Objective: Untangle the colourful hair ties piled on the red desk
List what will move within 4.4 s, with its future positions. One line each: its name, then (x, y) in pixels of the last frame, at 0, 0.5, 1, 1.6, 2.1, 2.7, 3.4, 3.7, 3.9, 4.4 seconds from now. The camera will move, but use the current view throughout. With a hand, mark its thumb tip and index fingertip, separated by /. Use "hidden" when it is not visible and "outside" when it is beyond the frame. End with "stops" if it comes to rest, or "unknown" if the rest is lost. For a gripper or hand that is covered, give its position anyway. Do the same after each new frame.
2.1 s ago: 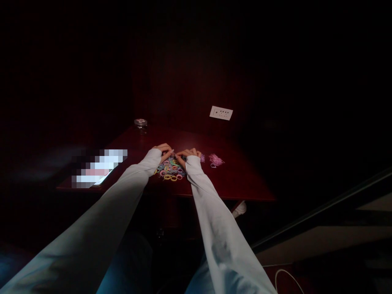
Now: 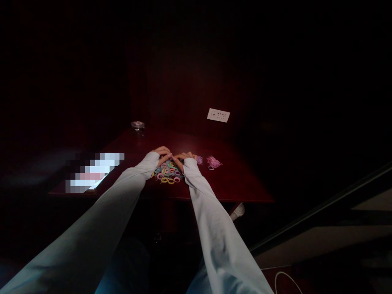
small pink elastic band: (172, 156) (196, 150) hidden hidden hidden hidden hidden hidden hidden hidden
left hand: (171, 154)/(172, 157) (167, 151)/(165, 155) (157, 144)/(159, 147) (154, 140)/(157, 140) (156, 142)/(160, 145) (161, 147)/(164, 152) (167, 150)/(167, 156) stops
right hand: (172, 157)/(171, 159) (198, 152)/(197, 153) (208, 151)/(204, 148) (169, 157)/(166, 154) (166, 160)/(165, 160) (169, 157)/(169, 159) (174, 153)/(172, 154) stops

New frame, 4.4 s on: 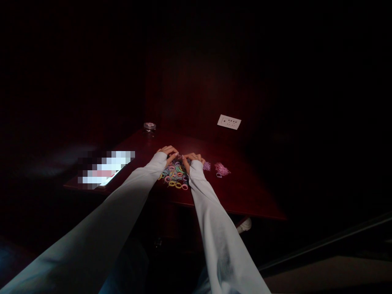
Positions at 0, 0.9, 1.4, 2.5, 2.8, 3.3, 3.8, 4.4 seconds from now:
left hand: (176, 153)/(177, 156) (177, 155)/(178, 159) (178, 155)/(178, 159) (173, 150)/(173, 156) (173, 151)/(173, 157) (173, 152)/(172, 157) (179, 159)/(178, 162) (182, 162)/(181, 165)
right hand: (182, 156)/(180, 158) (229, 165)/(226, 168) unknown

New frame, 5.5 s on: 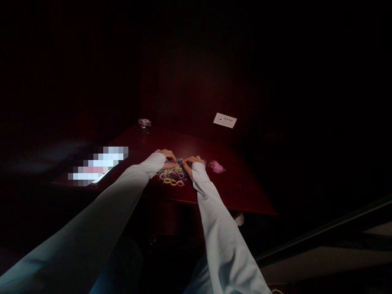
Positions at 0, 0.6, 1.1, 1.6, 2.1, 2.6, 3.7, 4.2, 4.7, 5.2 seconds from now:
left hand: (176, 166)/(174, 163) (176, 158)/(173, 160) (177, 158)/(174, 160) (176, 155)/(174, 158) (176, 156)/(174, 160) (162, 143)/(162, 150) (159, 137)/(162, 151) (159, 137)/(162, 152) (161, 139)/(163, 153) (169, 147)/(169, 154)
right hand: (182, 162)/(181, 164) (180, 163)/(178, 163) (179, 161)/(179, 163) (188, 156)/(187, 158) (204, 161)/(203, 160) (196, 163)/(193, 166) (165, 160)/(162, 162) (167, 162)/(165, 160) (165, 162)/(164, 161) (169, 157)/(168, 158)

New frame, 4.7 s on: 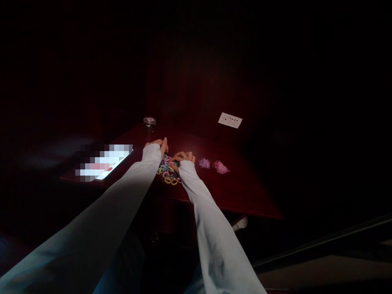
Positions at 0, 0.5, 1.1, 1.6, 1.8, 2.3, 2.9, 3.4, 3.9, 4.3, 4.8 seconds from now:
pink and purple elastic bands: hidden (174, 155) (178, 152) (179, 152) (180, 152) (181, 153) (179, 154) (184, 151) (180, 152) stops
left hand: (165, 138)/(167, 152) (172, 146)/(172, 153) (175, 147)/(175, 154) (179, 152)/(177, 161) (179, 152)/(176, 160) (180, 153)/(174, 162) (180, 158)/(177, 164) (179, 152)/(176, 160) stops
right hand: (168, 161)/(168, 160) (173, 156)/(172, 157) (180, 151)/(179, 153) (182, 150)/(181, 152) (182, 149)/(181, 152) (184, 149)/(180, 152) (179, 149)/(179, 153) (187, 147)/(181, 152) (181, 148)/(179, 153) stops

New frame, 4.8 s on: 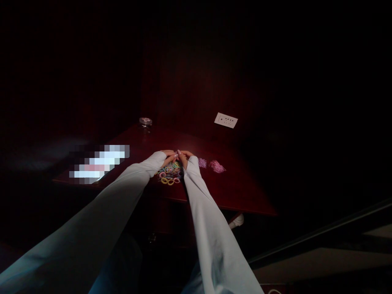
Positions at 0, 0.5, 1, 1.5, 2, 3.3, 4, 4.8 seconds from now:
pink and purple elastic bands: (178, 154) (198, 153) hidden hidden hidden hidden hidden hidden
left hand: (178, 154)/(172, 163) (177, 154)/(171, 162) (178, 155)/(173, 163) (178, 160)/(175, 162) (174, 149)/(173, 155) (168, 144)/(171, 154) (171, 149)/(173, 155) (169, 154)/(170, 157)
right hand: (177, 148)/(176, 153) (199, 151)/(198, 154) (207, 152)/(206, 157) (178, 158)/(177, 155) (219, 154)/(217, 157) (181, 151)/(178, 155) (179, 151)/(176, 157) (180, 152)/(178, 153)

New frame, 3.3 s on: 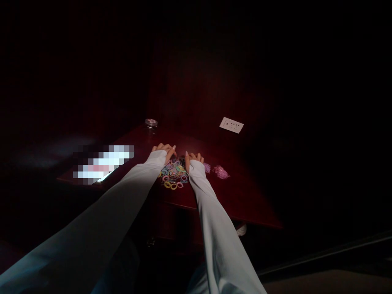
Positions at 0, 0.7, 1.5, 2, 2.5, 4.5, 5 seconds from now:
left hand: (173, 147)/(175, 157) (175, 152)/(176, 158) (173, 156)/(174, 160) (173, 157)/(175, 160) (172, 156)/(174, 159) (174, 149)/(175, 156) (168, 143)/(170, 152)
right hand: (185, 154)/(182, 158) (183, 155)/(180, 160) (184, 155)/(182, 156) (181, 159)/(180, 160) (180, 156)/(180, 160) (237, 166)/(227, 169) (179, 167)/(179, 165)

